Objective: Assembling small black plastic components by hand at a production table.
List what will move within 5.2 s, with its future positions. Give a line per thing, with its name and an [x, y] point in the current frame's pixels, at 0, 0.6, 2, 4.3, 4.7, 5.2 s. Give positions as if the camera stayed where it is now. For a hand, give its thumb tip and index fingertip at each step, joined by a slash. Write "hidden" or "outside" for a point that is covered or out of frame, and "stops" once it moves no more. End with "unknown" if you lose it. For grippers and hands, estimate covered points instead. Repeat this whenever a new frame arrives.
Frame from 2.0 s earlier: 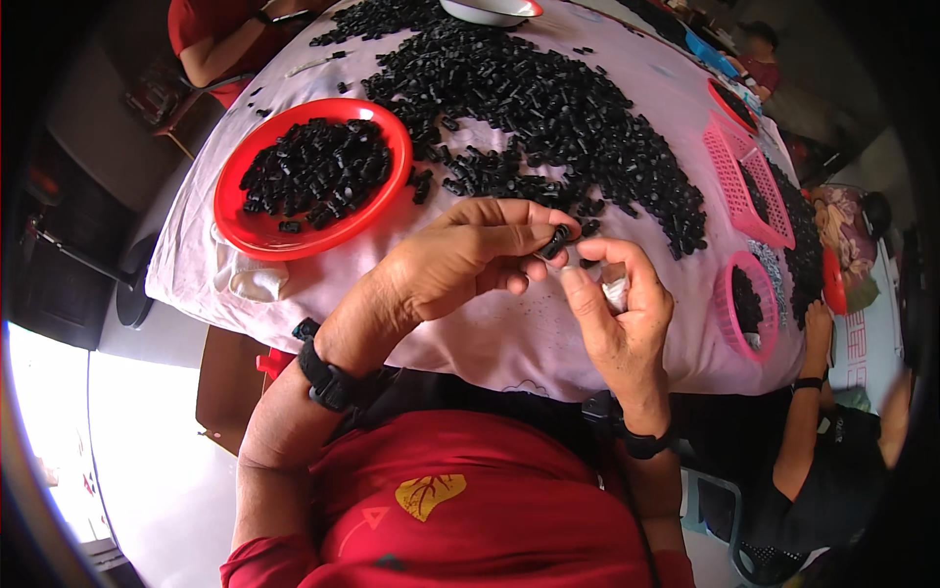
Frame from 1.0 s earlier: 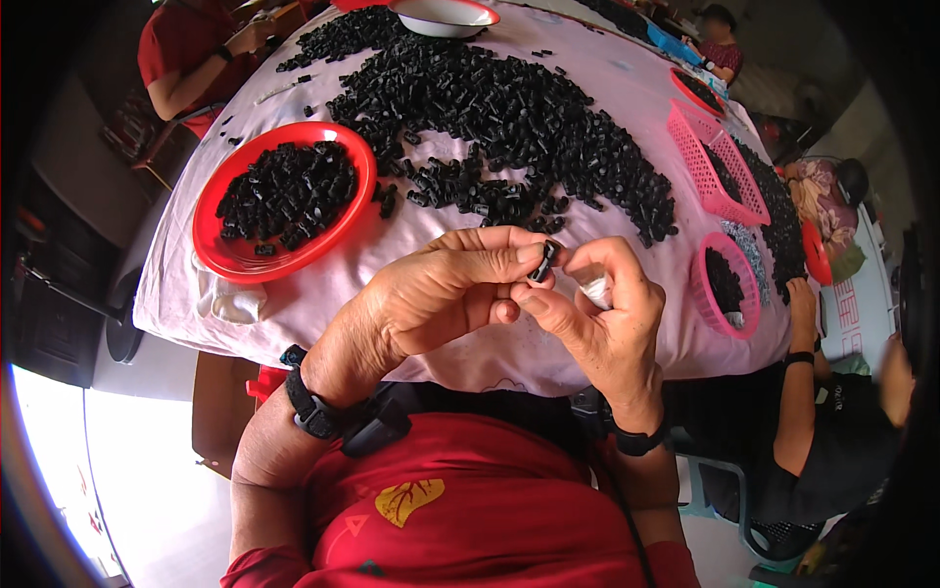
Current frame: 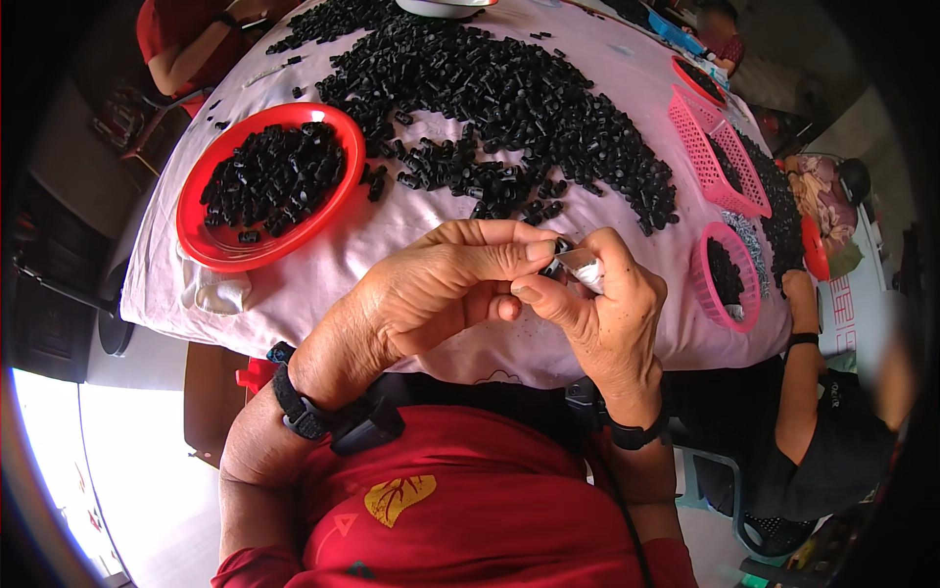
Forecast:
small blade with white-wrapped grip: [583, 268] [582, 269] [612, 280] [574, 267] [573, 268] [598, 272]
small black plastic part: [555, 257] [556, 258] [550, 230] [546, 254] stops
left hand: [533, 247]/[553, 243] [530, 252]/[549, 246] [518, 214]/[545, 217] [533, 245]/[562, 244] [533, 241]/[562, 240] [535, 230]/[559, 231]
right hand: [510, 288]/[578, 272] [511, 288]/[575, 270] [557, 259]/[573, 231] [504, 292]/[566, 260] [504, 290]/[568, 261] [536, 273]/[571, 254]

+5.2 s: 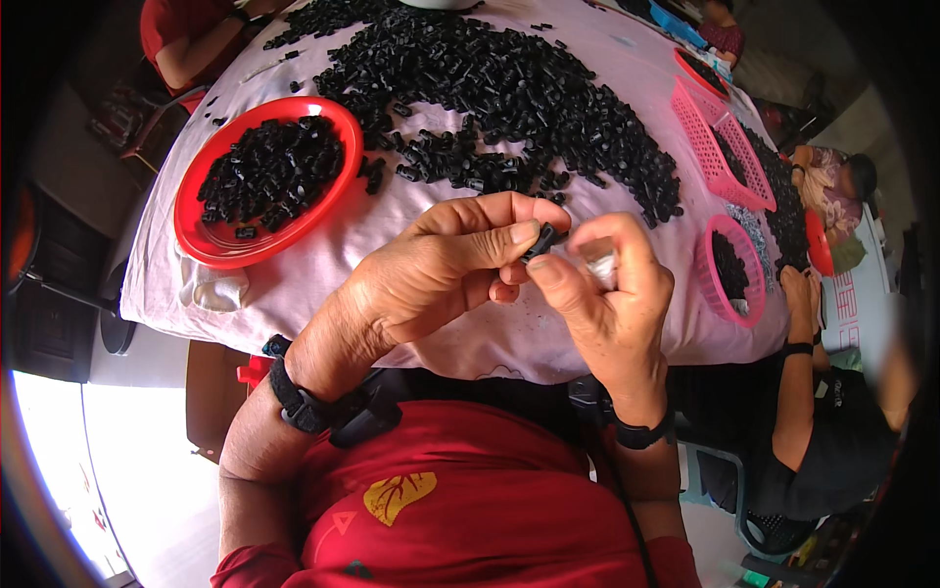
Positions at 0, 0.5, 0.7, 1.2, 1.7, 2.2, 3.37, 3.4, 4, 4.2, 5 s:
small blade with white-wrapped grip: [601, 265] [612, 267] [612, 268] [624, 274] [585, 261] [582, 260] [582, 259] [588, 257] [586, 223] [590, 224] [574, 236]
left hand: [535, 221]/[560, 222] [532, 229]/[551, 230] [539, 239]/[553, 231] [529, 235]/[556, 231] [519, 237]/[551, 226] [522, 236]/[550, 225] [520, 223]/[547, 217] [519, 219]/[546, 214] [327, 109]/[348, 95] [502, 213]/[509, 176] [507, 207]/[524, 217]
right hand: [536, 266]/[572, 246] [555, 249]/[552, 228] [556, 248]/[556, 228] [570, 247]/[564, 228] [516, 284]/[573, 258] [509, 289]/[576, 256] [518, 270]/[571, 251] [523, 266]/[572, 248] [565, 230]/[578, 223] [563, 235]/[580, 230] [539, 243]/[559, 231]

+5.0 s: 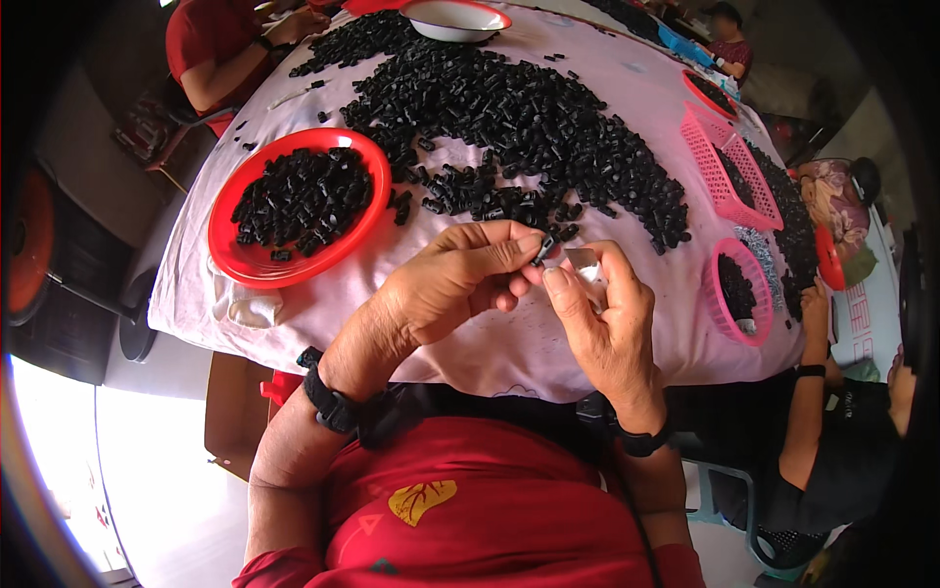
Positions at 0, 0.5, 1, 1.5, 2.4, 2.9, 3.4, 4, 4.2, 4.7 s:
small blade with white-wrapped grip: [586, 266] [595, 277] [589, 281] [591, 282] [587, 284] [607, 290] [614, 285] [596, 279] stops
small black plastic part: [543, 250] [562, 268] [560, 272] [564, 272] [564, 271] [561, 270] [565, 257] [558, 266] stops
left hand: [526, 240]/[542, 249] [544, 254]/[566, 253] [548, 257]/[563, 267] [549, 261]/[569, 262] [543, 266]/[562, 260] [540, 260]/[561, 260] [543, 244]/[565, 249] [543, 257]/[568, 254] [545, 260]/[572, 255] [548, 265]/[578, 257]
right hand: [555, 273]/[573, 261] [545, 290]/[582, 275] [532, 298]/[582, 282] [532, 302]/[583, 274] [528, 299]/[583, 285] [548, 289]/[579, 274] [576, 271]/[587, 256] [542, 292]/[586, 275] [531, 298]/[582, 275] [526, 303]/[584, 280]

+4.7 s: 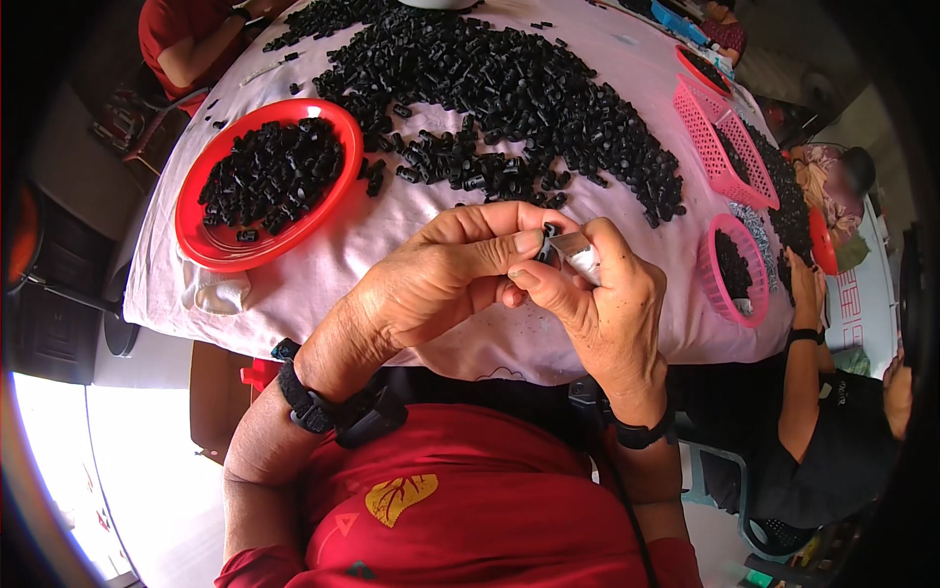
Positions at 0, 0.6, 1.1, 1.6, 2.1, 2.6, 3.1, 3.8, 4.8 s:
small blade with white-wrapped grip: [580, 256] [575, 259] [573, 260] [572, 260] [561, 266] [599, 270] [602, 270] [572, 264] [639, 252]
left hand: [532, 237]/[566, 228] [529, 238]/[561, 231] [534, 239]/[562, 226] [534, 242]/[559, 227] [527, 236]/[554, 234] [518, 213]/[547, 214] [521, 219]/[547, 215] [530, 231]/[559, 237] [489, 171]/[508, 175]
right hand: [508, 279]/[573, 254] [505, 282]/[573, 258] [501, 284]/[571, 257] [502, 283]/[569, 255] [500, 285]/[558, 253] [549, 260]/[556, 230] [536, 266]/[567, 247] [507, 290]/[569, 261] [595, 220]/[596, 224]

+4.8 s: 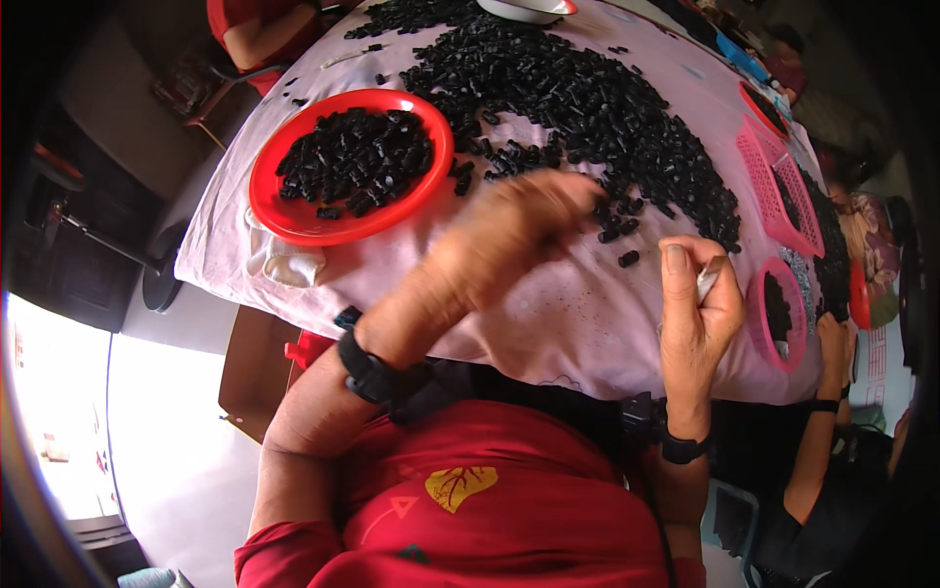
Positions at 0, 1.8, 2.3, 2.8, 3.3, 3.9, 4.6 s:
small blade with white-wrapped grip: [705, 281] [686, 265] [654, 268] [646, 288] [652, 288] [643, 286] [644, 288]
left hand: [579, 188]/[593, 194] [599, 245]/[614, 232] [546, 222]/[551, 205] [597, 258]/[615, 239] [604, 252]/[621, 246] [610, 261]/[634, 256] [610, 263]/[632, 255]
right hand: [671, 247]/[670, 250] [644, 249]/[657, 239] [623, 259]/[637, 251] [595, 287]/[623, 274] [596, 294]/[632, 280] [582, 300]/[628, 276] [581, 303]/[634, 282]

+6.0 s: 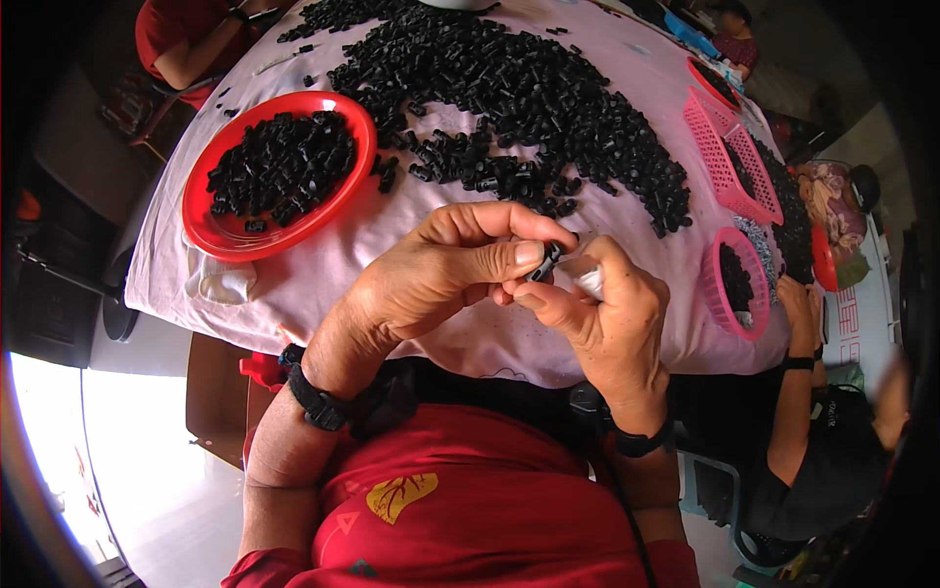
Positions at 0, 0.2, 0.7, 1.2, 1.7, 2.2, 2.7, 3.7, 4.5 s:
small blade with white-wrapped grip: [586, 276] [612, 286] [597, 285] [584, 268] [578, 268] [577, 269] [576, 269] [564, 274] [619, 276]
small black plastic part: [546, 262] [540, 263] [546, 236] [540, 246] [545, 255] [544, 258] [544, 257] [542, 253] [557, 236]
left hand: [533, 249]/[558, 239] [533, 243]/[560, 234] [524, 231]/[545, 223] [528, 234]/[552, 232] [534, 244]/[558, 244] [534, 242]/[558, 246] [525, 246]/[548, 247] [531, 237]/[549, 243] [529, 229]/[555, 221]
right hand: [509, 299]/[572, 271] [551, 276]/[576, 236] [549, 268]/[566, 245] [520, 284]/[568, 260] [510, 295]/[577, 270] [506, 298]/[577, 273] [507, 296]/[577, 274] [507, 294]/[565, 276] [565, 252]/[582, 234]

